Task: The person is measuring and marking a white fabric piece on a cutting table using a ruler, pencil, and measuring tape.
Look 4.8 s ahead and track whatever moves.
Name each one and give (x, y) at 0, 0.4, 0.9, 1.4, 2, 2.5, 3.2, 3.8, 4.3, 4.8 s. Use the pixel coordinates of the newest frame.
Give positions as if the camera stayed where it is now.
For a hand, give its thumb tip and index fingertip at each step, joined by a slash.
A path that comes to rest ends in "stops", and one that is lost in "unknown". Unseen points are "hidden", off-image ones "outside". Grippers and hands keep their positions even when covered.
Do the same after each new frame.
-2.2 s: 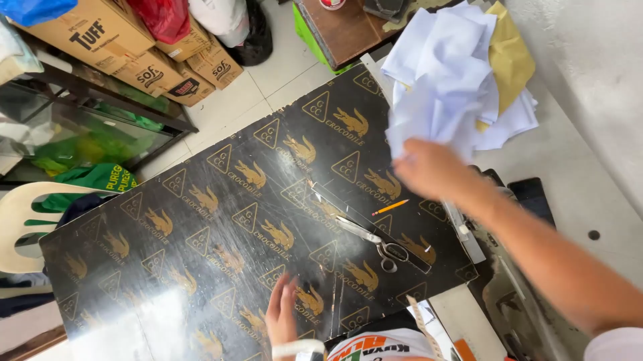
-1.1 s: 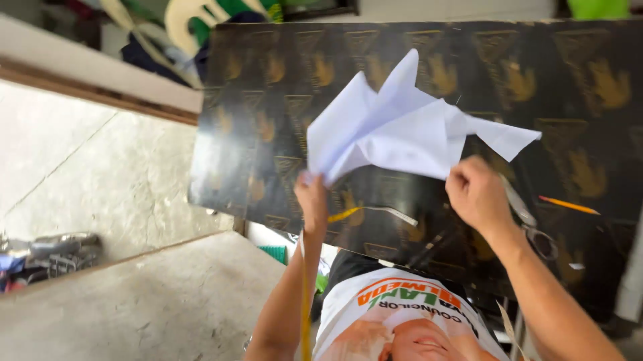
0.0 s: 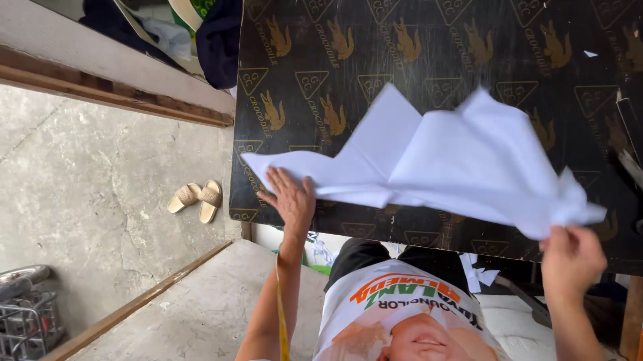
white fabric piece: (432, 165) (417, 190) (408, 145) (395, 98) (414, 108) (422, 120) (439, 137) (451, 150) (444, 143) (434, 142)
left hand: (306, 177)/(276, 168) (375, 183)/(368, 154) (352, 129)/(328, 109) (392, 86)/(373, 60) (348, 115)/(335, 92) (340, 144)/(328, 119) (343, 162)/(338, 137) (459, 283)/(463, 285) (357, 183)/(342, 164) (404, 243)/(403, 220)
right hand: (557, 229)/(559, 228) (483, 229)/(493, 210) (490, 196)/(505, 174) (419, 221)/(418, 210) (457, 226)/(480, 204) (483, 208)/(516, 190) (576, 115)/(612, 93) (524, 286)/(508, 283) (511, 239)/(521, 217) (530, 112)/(532, 88)

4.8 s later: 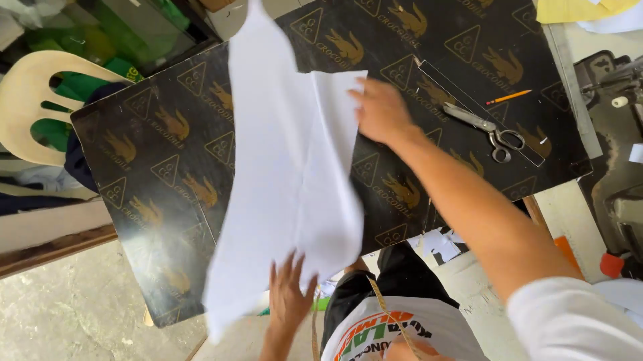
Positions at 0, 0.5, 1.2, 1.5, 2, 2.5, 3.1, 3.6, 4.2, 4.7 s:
white fabric piece: (289, 175) (301, 167) (302, 170) (290, 165) (281, 158) (281, 158) (281, 158) (288, 166) (288, 165) (161, 79)
yellow pencil: (508, 97) (508, 90) (458, 88) (449, 61) (474, 98) (520, 142) (452, 200) (321, 84) (326, 77) hidden
long dark ruler: (479, 112) (479, 112) (451, 83) (441, 66) (461, 96) (446, 35) (422, 122) (419, 102) stops
metal tailor's scissors: (487, 128) (487, 128) (487, 128) (487, 128) (487, 128) (511, 132) hidden hidden (495, 118) (495, 118)
left hand: (315, 274)/(304, 254) (312, 196)/(291, 178) (307, 111)/(288, 89) (286, 108)/(267, 88) (445, 91)/(454, 71) (382, 63)/(382, 55) (353, 169)/(346, 163) (208, 130)/(196, 131) (211, 127)/(200, 129) (65, 170)/(37, 150)
right hand: (358, 110)/(348, 90) (519, 96)/(519, 93) (455, 91)/(463, 94) (450, 65)/(456, 59) (470, 94)/(463, 88) (526, 139)/(526, 122) (437, 195)/(447, 193) (312, 92)/(324, 71) (317, 88)/(322, 85) outside

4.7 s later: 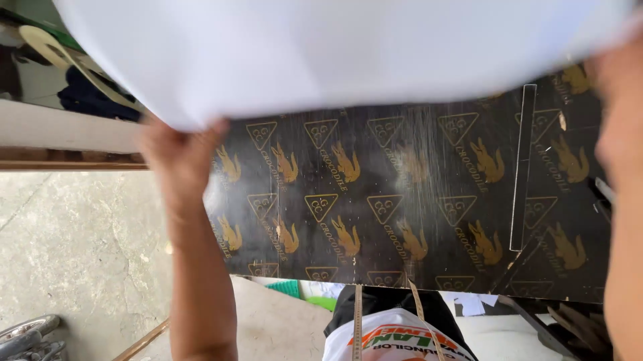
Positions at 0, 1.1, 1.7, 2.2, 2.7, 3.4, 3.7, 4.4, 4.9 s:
white fabric piece: (332, 55) (385, 146) (376, 173) (375, 189) (375, 172) (378, 181) (373, 191) stops
yellow pencil: hidden (521, 227) (532, 247) (525, 266) (536, 245) (480, 326) (444, 302) (445, 297) (489, 301)
long dark ruler: (522, 167) (520, 154) (512, 176) (511, 178) (519, 164) (493, 239) (422, 223) (426, 220) (428, 220)
left hand: (226, 118)/(205, 88) (382, 112)/(370, 87) (374, 220)/(363, 194) (372, 257)/(364, 232) (360, 157)/(348, 133) (392, 200)/(388, 177) (439, 232)/(437, 202) (441, 230)/(440, 199) (443, 241)/(438, 199)
right hand: (596, 47)/(597, 28) (509, 221)/(534, 212) (511, 240)/(532, 248) (507, 261)/(531, 258) (513, 238)/(537, 245) (469, 326)/(470, 341) (437, 304)/(443, 318) (437, 298)/(438, 310) (482, 309)/(471, 303)

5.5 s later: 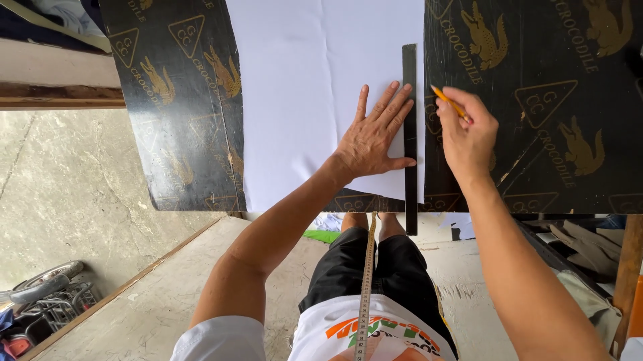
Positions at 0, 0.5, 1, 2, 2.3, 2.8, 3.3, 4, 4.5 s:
white fabric piece: (327, 85) (327, 85) (327, 85) (328, 94) (322, 73) (319, 41) stops
yellow pencil: (449, 102) (438, 64) (436, 66) hidden hidden (434, 114) (449, 97) (459, 79) outside
long dark ruler: (410, 140) (410, 138) (410, 136) (409, 145) (407, 173) (396, 6) outside outside outside
left hand: (418, 163)/(413, 99) (416, 168)/(413, 98) (415, 172)/(413, 99) (412, 177)/(411, 104) (415, 206)/(411, 140) (399, 18)/outside (411, 31)/outside (416, 26)/outside (414, 16)/outside
right hand: (443, 102)/(442, 91) (429, 62)/(429, 52) (429, 62)/(426, 52) (443, 249)/(430, 236) (405, 254)/(407, 258) (414, 135)/(416, 123) (428, 115)/(434, 89) (434, 99)/(446, 69) outside

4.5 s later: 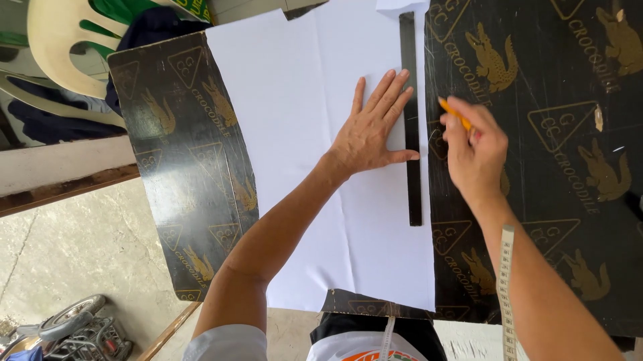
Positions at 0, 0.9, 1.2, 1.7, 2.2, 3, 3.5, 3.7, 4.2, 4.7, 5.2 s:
white fabric piece: (332, 145) (332, 145) (332, 145) (332, 145) (332, 145) (338, 185) (357, 195) (344, 191) (326, 180) (345, 203) (336, 195)
yellow pencil: (455, 114) (461, 89) (444, 57) (436, 52) (446, 292) (570, 320) (513, 254) (492, 228) (526, 239) (567, 252) (550, 324)
long dark ruler: (412, 120) (415, 129) (414, 117) (410, 118) (411, 142) (563, 277) (589, 253) (589, 253) (589, 253) (589, 253) (564, 240)
left hand: (421, 159)/(412, 88) (421, 170)/(414, 86) (418, 169)/(413, 85) (417, 169)/(411, 86) (418, 181)/(411, 102) (389, 304)/(377, 268) (266, 247)/(232, 236) (236, 200)/(201, 191) (339, 185)/(329, 151) (342, 204)/(323, 176) (366, 142)/(362, 108)
right hand: (450, 116)/(447, 100) (456, 87)/(450, 73) (438, 55)/(433, 42) (428, 48)/(420, 36) (450, 273)/(449, 283) (550, 316)/(558, 305) (430, 238)/(432, 210) (491, 230)/(494, 227) (421, 232)/(421, 211) (540, 254)/(578, 238) (533, 312)/(552, 313)

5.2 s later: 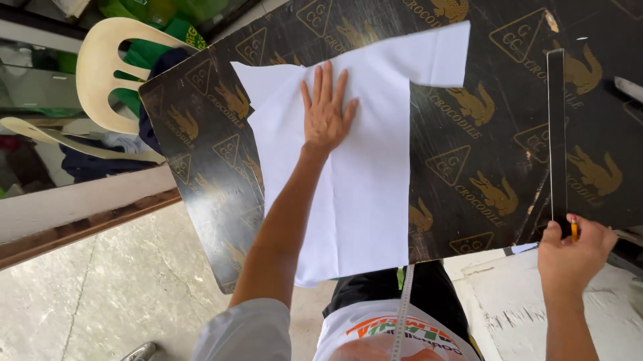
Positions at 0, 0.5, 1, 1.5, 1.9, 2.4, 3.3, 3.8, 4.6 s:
white fabric piece: (342, 160) (335, 151) (326, 146) (326, 146) (326, 146) (326, 146) (326, 146) (324, 150) (318, 136)
yellow pencil: (574, 230) (507, 265) (409, 187) (439, 178) (423, 162) (414, 155) (401, 3) (395, 128) (574, 142)
long dark ruler: (558, 140) (495, 173) (383, 105) (384, 93) (387, 99) (387, 94) (388, 93) (390, 94) (531, 93)
metal tailor's scissors: (630, 89) (630, 89) (630, 89) (630, 89) (630, 89) (630, 89) (630, 89) (630, 89) outside
left hand: (355, 99)/(344, 70) (334, 48)/(322, 16) (389, 122)/(388, 71) (392, 114)/(385, 56) (398, 112)/(388, 55) (396, 112)/(388, 53) (391, 112)/(388, 54) (345, 117)/(322, 87) (333, 185)/(311, 165)
right hand: (555, 224)/(573, 219) (488, 254)/(493, 245) (395, 184)/(400, 171) (443, 166)/(431, 169) (415, 156)/(414, 151) (404, 148)/(401, 144) outside/(400, 9) (385, 137)/(393, 113) (642, 144)/outside

